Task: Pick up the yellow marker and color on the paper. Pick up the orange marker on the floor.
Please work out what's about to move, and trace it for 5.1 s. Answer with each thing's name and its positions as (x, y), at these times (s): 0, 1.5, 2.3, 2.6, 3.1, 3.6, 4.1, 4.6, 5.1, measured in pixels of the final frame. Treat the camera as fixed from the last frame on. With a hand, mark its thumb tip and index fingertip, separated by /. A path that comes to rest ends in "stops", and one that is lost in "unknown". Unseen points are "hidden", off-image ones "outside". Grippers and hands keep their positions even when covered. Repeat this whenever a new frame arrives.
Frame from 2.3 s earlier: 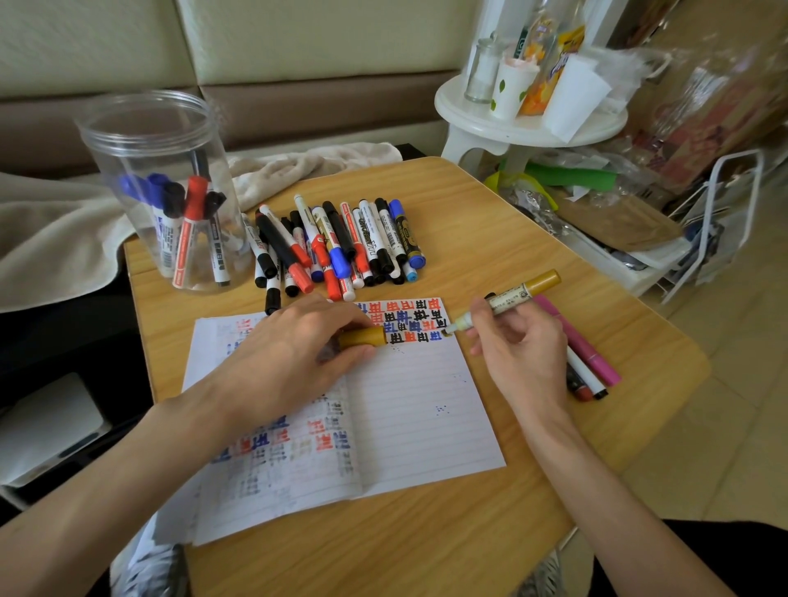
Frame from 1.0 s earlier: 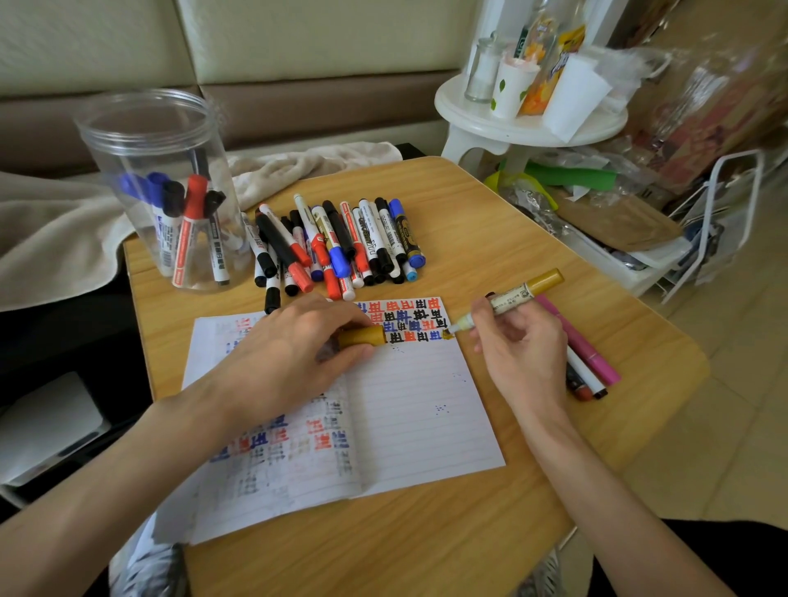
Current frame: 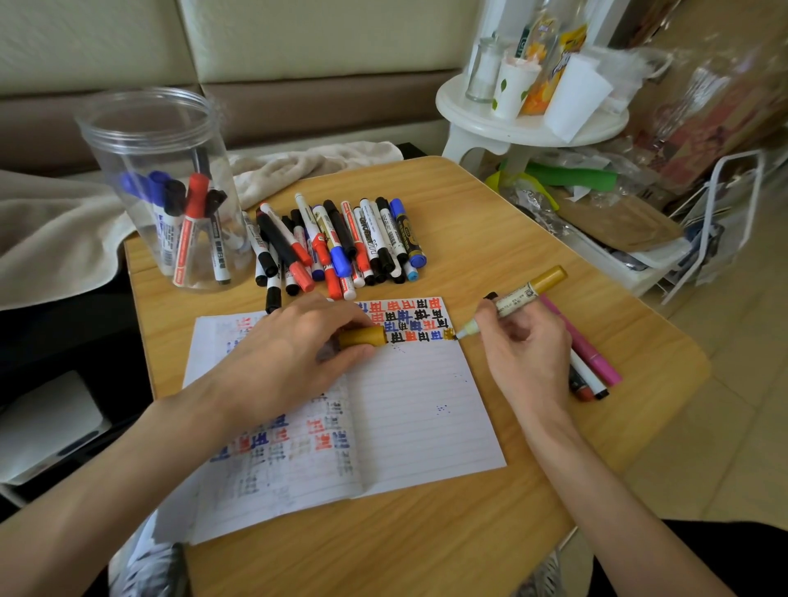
yellow marker: (512, 303) (400, 317) (369, 308) (337, 279) (86, 26) (111, 104) (126, 133) (142, 162) (158, 193)
yellow marker cap: (362, 336) (341, 316) (310, 303) (296, 245) outside (82, 53) (107, 86) (131, 119) (156, 153)
left hand: (372, 346)/(374, 323) (354, 327)/(359, 301) (329, 315)/(333, 294) (318, 264)/(320, 254) outside (114, 81)/(70, 30) (119, 103)/(140, 152) (195, 177)/(158, 121) (315, 205)/(329, 183)
right hand: (483, 301)/(482, 323) (417, 323)/(410, 308) (380, 321)/(375, 298) (358, 312)/(356, 276) (345, 301)/(349, 260) (343, 300)/(344, 264) (345, 305)/(338, 273) (349, 304)/(343, 274) (396, 308)/(393, 275)

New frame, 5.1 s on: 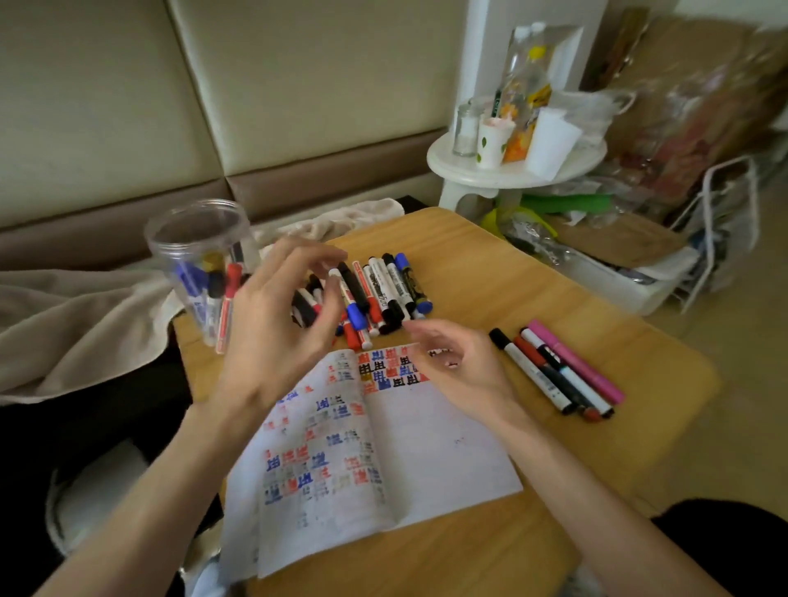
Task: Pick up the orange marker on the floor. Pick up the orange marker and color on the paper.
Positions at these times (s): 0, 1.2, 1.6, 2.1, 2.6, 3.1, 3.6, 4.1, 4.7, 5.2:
orange marker: hidden (591, 433) (591, 433) (563, 426) (540, 411) (519, 398) (557, 342) (658, 224) (379, 331) (460, 330)
orange marker: hidden hidden (539, 391) (539, 391) (535, 392) (512, 398) (547, 340) (634, 225) (355, 326) (440, 321)
orange marker: hidden hidden (505, 395) (505, 395) (505, 395) (507, 395) (548, 332) (651, 210) (340, 312) (425, 299)
orange marker cap: hidden (603, 439) (603, 439) (580, 427) (559, 417) (541, 407) hidden hidden hidden (489, 379)
left hand: (333, 281)/(342, 262) (670, 306)/(669, 297) (646, 290)/(627, 281) (616, 269)/(602, 266) (583, 250)/(572, 250) (585, 250)/(572, 248) (590, 241)/(578, 238) (588, 243)/(587, 226) (358, 335)/(353, 320) (340, 351)/(344, 329)
right hand: (410, 353)/(404, 325) (648, 341)/(646, 330) (576, 401)/(580, 383) (546, 422)/(552, 427) (514, 378)/(534, 384) (494, 407)/(505, 401) (531, 343)/(539, 345) (585, 248)/(606, 249) (337, 358)/(337, 332) (422, 315)/(438, 321)

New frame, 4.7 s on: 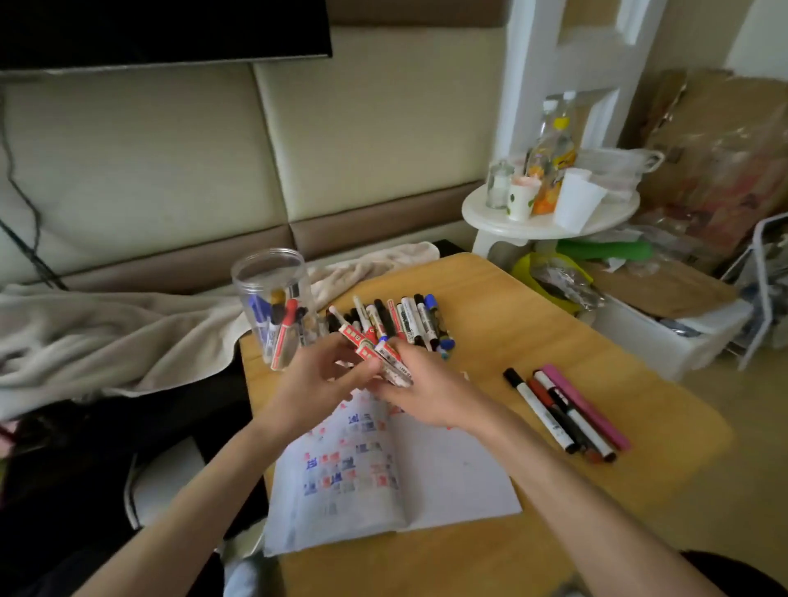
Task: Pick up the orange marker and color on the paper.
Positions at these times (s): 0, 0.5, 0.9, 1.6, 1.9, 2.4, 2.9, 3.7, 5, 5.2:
orange marker: (394, 362) (467, 366) (473, 325) (467, 347) (473, 346) (438, 331) (433, 355) (497, 363) (417, 389) (420, 388)
orange marker: (376, 357) (456, 360) (468, 316) (454, 318) stops
orange marker: (363, 346) (445, 343) (460, 322) (449, 334) stops
orange marker cap: hidden (489, 411) (485, 346) (477, 363) (485, 363) (437, 366) (403, 377) (367, 393) (349, 403) (349, 403)
left hand: (378, 364)/(376, 352) (365, 377)/(370, 358) (372, 359)/(378, 344) (375, 358)/(381, 343) (373, 358)/(378, 342) (409, 368)/(408, 350) (419, 381)/(421, 394) (400, 423)/(384, 405) (388, 443)/(372, 400) (388, 444)/(372, 399)
right hand: (362, 381)/(364, 361) (438, 351)/(453, 357) (451, 315)/(465, 322) (446, 316)/(458, 319) (451, 320)/(460, 319) (447, 297)/(450, 295) (425, 352)/(425, 375) (475, 366)/(481, 378) (402, 402)/(400, 403) (403, 402)/(403, 408)

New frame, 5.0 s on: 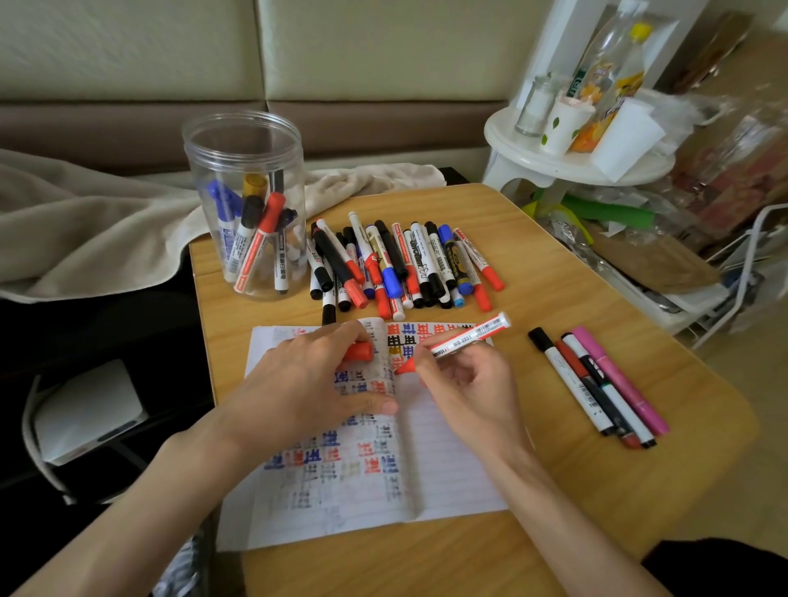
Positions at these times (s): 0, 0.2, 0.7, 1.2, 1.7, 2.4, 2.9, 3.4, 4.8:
orange marker: (453, 343) (458, 343) (453, 347) (453, 348) (463, 345) (453, 346) (459, 344) (463, 344) (436, 339)
orange marker cap: (358, 352) (358, 352) (357, 352) (358, 353) (357, 352) (356, 351) (356, 351) (356, 351) (377, 344)
left hand: (404, 409)/(377, 347) (402, 410)/(378, 347) (403, 409)/(379, 345) (402, 411)/(377, 347) (402, 409)/(379, 350) (402, 410)/(375, 348) (402, 411)/(377, 348) (402, 412)/(376, 350) (388, 352)/(388, 338)
right hand: (416, 355)/(416, 356) (418, 355)/(420, 363) (415, 359)/(417, 365) (414, 361)/(414, 363) (424, 352)/(427, 365) (416, 353)/(418, 366) (420, 352)/(421, 361) (425, 352)/(428, 362) (410, 351)/(410, 338)

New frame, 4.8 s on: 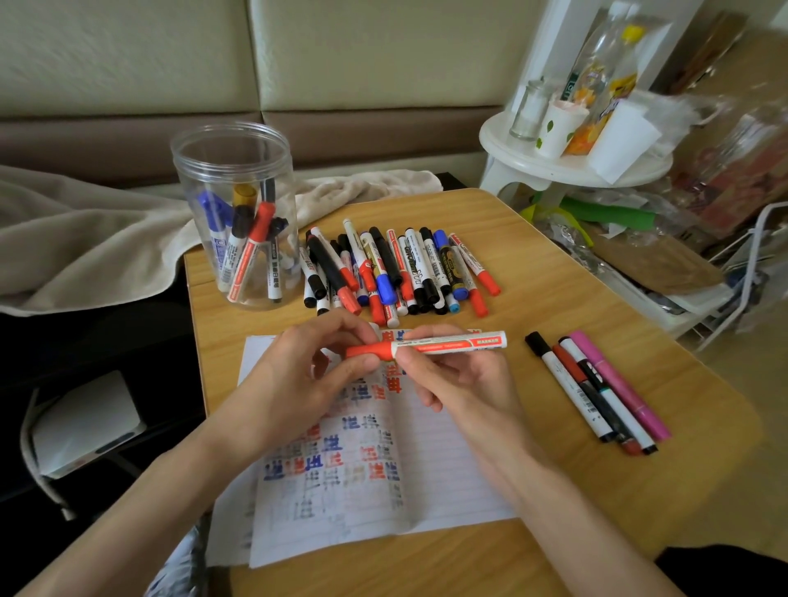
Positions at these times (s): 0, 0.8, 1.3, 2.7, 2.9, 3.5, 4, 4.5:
orange marker: (427, 346) (395, 339) (347, 302) hidden hidden (282, 220) stops
orange marker: (474, 263) (474, 263) (474, 263) (474, 263) (474, 263) (474, 263) (481, 264) (414, 293)
orange marker cap: (368, 352) (342, 336) (312, 266) hidden hidden (280, 191) stops
left hand: (379, 360)/(380, 345) (350, 340)/(364, 327) (323, 270)/(327, 268) (283, 173)/(268, 182) (284, 178)/(264, 145) (380, 306)/(376, 280) (389, 306)/(384, 291) (431, 337)/(435, 329)
right hand: (401, 358)/(402, 345) (423, 353)/(418, 330) (390, 345)/(399, 297) (386, 344)/(390, 301) (390, 341)/(393, 302) (486, 288)/(491, 271) (494, 276)/(500, 280) (425, 358)/(417, 345)

